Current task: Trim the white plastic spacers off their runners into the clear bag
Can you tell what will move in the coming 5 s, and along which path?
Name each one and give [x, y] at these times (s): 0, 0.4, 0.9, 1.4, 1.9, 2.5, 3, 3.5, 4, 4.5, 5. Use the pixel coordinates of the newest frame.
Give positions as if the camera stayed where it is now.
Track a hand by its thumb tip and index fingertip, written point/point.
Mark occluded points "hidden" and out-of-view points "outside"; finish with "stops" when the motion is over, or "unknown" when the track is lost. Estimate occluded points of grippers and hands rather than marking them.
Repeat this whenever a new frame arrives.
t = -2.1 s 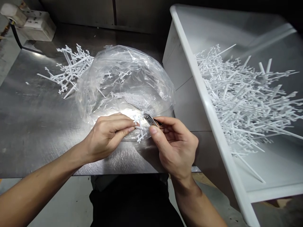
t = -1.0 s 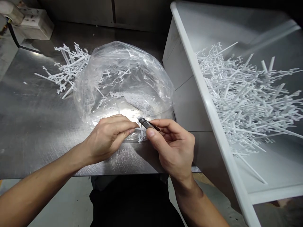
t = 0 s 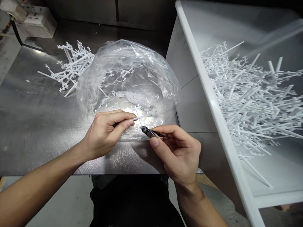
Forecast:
metal nail clippers: [150, 132] [149, 131] [156, 123] [153, 127] [152, 126] [158, 121] [152, 124] [152, 131] [131, 131] [152, 138] [151, 120]
white plastic runner with spacers: [139, 118] [139, 118] [139, 118] [138, 119] [138, 119] [140, 133] [45, 74] hidden hidden hidden hidden
left hand: [133, 120]/[139, 121] [132, 120]/[139, 121] [132, 121]/[137, 121] [131, 120]/[137, 120] [131, 121]/[138, 121] [134, 133]/[147, 132] [49, 84]/[51, 80] [33, 41]/[42, 32] unknown
right hand: [148, 137]/[152, 134] [147, 134]/[149, 131] [156, 125]/[158, 126] [151, 130]/[154, 126] [150, 128]/[152, 126] [155, 123]/[157, 121] [149, 127]/[151, 123] [152, 136]/[150, 129] [126, 135]/[133, 126] [148, 146]/[146, 135] [150, 124]/[152, 121]

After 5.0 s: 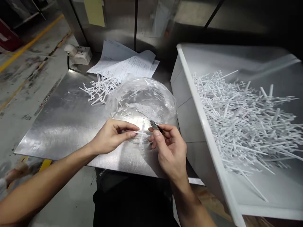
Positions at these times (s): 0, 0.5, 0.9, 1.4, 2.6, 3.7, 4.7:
metal nail clippers: [156, 127] [165, 130] [159, 129] [157, 128] [155, 130] [158, 135] [157, 132]
white plastic runner with spacers: [143, 132] [151, 134] [149, 133] [149, 135] [150, 135] [147, 127] [145, 124]
left hand: [139, 134]/[141, 130] [146, 134]/[151, 128] [144, 134]/[150, 127] [143, 137]/[150, 133] [144, 135]/[148, 134] [144, 130]/[144, 125] [144, 129]/[142, 123]
right hand: [154, 129]/[157, 128] [164, 132]/[165, 128] [159, 132]/[160, 129] [156, 131]/[158, 129] [155, 131]/[156, 130] [158, 136]/[159, 134] [158, 131]/[159, 133]

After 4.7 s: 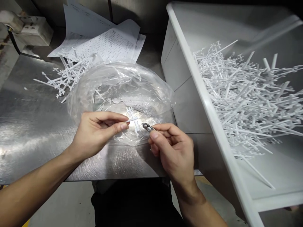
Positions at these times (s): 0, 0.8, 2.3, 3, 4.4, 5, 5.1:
metal nail clippers: [149, 128] [147, 129] [153, 126] [152, 128] [151, 133] [145, 134] [145, 132]
white plastic runner with spacers: [134, 120] [134, 122] [141, 135] [142, 134] [136, 122] stops
left hand: [132, 126]/[129, 119] [131, 126]/[130, 120] [132, 132]/[138, 132] [135, 132]/[139, 133] [130, 123]/[135, 122] [130, 123]/[133, 120] [129, 122]/[133, 119]
right hand: [150, 127]/[152, 130] [146, 131]/[148, 128] [152, 129]/[155, 126] [151, 129]/[153, 127] [152, 133]/[153, 132] [144, 138]/[147, 133] [145, 134]/[148, 132]

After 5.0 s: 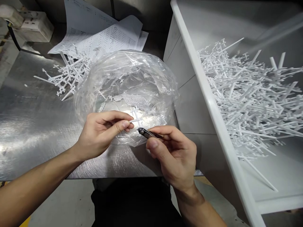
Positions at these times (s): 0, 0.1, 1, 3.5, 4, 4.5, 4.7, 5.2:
metal nail clippers: [146, 134] [147, 131] [152, 129] [153, 139] [139, 141] [150, 147] [153, 142] [148, 132]
right hand: [146, 137]/[149, 133] [147, 134]/[149, 132] [150, 131]/[153, 129] [147, 146]/[148, 132] [130, 153]/[135, 132] [145, 154]/[145, 139] [151, 148]/[151, 136] [151, 138]/[150, 129]

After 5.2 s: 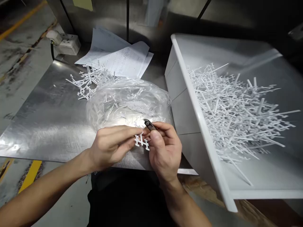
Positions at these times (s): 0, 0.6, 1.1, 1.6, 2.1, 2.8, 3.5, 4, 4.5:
metal nail clippers: [150, 125] [151, 123] [144, 127] [143, 128] [145, 125] [145, 126] [144, 126] [150, 124] [148, 127]
white plastic runner with spacers: [142, 141] [134, 132] [135, 135] [136, 136] [140, 134] [140, 133] [140, 134] [137, 131] [136, 132]
left hand: [140, 138]/[144, 128] [134, 132]/[128, 116] [137, 136]/[135, 117] [138, 137]/[138, 118] [138, 135]/[139, 136] [136, 134]/[136, 133] [136, 134]/[138, 135] [134, 129]/[137, 132] [134, 129]/[137, 131]
right hand: [152, 129]/[152, 125] [150, 126]/[151, 123] [143, 130]/[145, 126] [142, 131]/[143, 128] [146, 125]/[147, 126] [145, 128]/[147, 127] [144, 127]/[145, 127] [150, 124]/[151, 124] [149, 128]/[150, 126]

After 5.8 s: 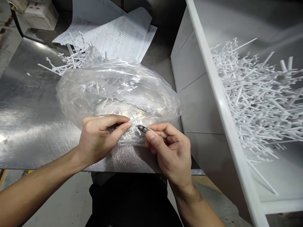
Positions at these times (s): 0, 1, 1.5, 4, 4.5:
metal nail clippers: [144, 130] [148, 128] [149, 127] stops
right hand: [145, 129]/[147, 133] [147, 128]/[147, 129] [148, 128]/[150, 125] [148, 128]/[151, 120] [148, 127]/[149, 122]

